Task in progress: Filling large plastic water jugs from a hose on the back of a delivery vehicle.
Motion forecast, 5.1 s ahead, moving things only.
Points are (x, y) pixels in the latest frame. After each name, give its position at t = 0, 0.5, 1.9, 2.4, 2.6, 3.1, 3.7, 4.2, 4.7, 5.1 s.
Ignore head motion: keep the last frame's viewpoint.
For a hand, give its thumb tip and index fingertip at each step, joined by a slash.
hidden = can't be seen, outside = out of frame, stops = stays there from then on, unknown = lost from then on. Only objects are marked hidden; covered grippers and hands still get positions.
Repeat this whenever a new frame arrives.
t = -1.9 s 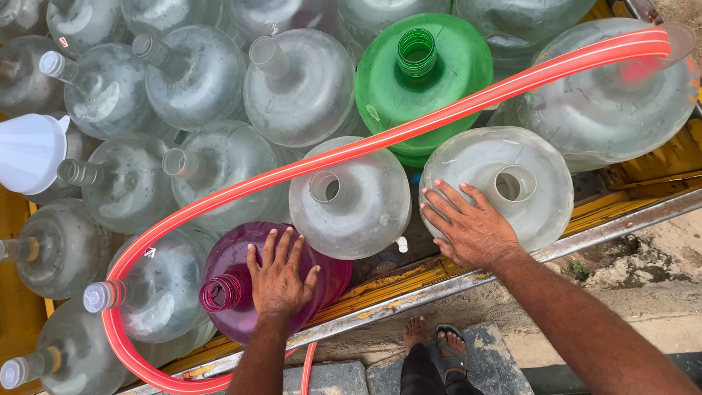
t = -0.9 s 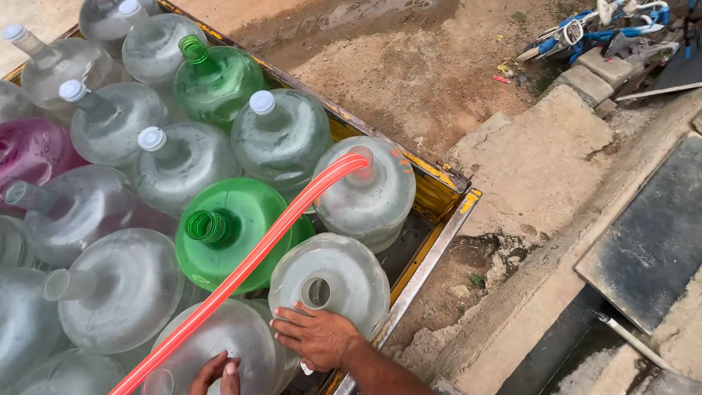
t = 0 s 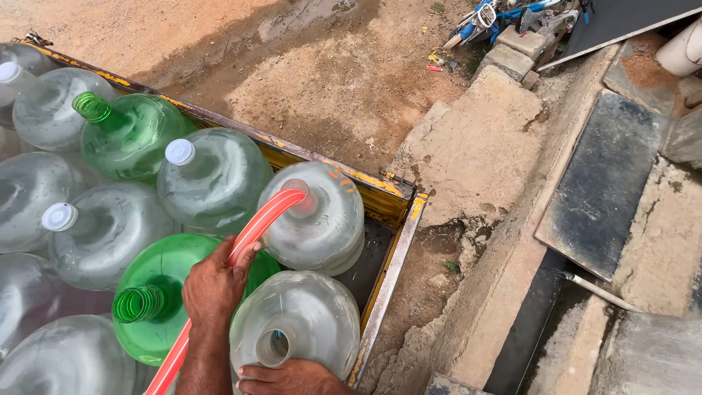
red-orange striped hose: (219, 280) (191, 290) outside outside (158, 381) outside outside outside outside outside
left hand: (262, 245)/(237, 238) (248, 249)/(215, 238) (230, 252)/(209, 254) (237, 272)/(211, 267) (227, 271)/(214, 264) (164, 312)/(181, 262) outside outside outside outside
right hand: outside/(251, 393) outside/(249, 393) (281, 269)/(272, 255) unknown

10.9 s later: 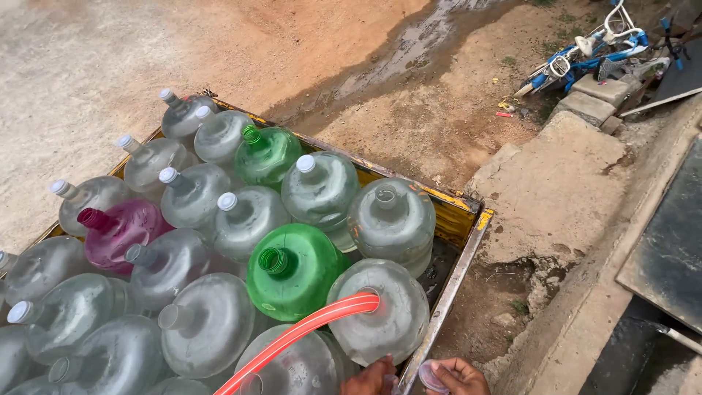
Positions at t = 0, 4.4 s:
white plastic jug cap: (432, 377) (366, 172)
right hand: (438, 361)/(440, 362) (387, 332)/(388, 316)

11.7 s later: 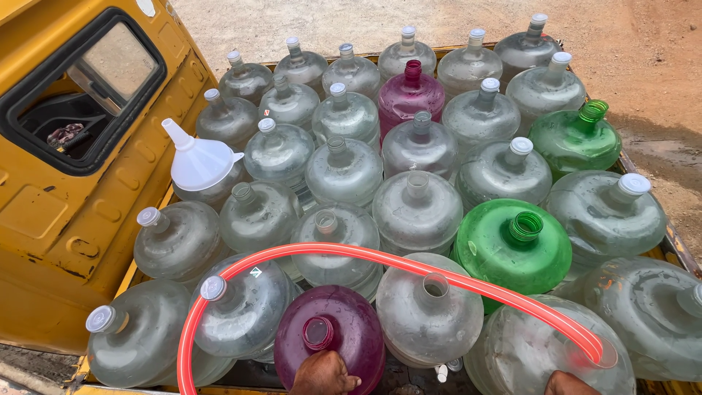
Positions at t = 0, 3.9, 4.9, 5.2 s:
right hand: (546, 392)/outside outside outside unknown

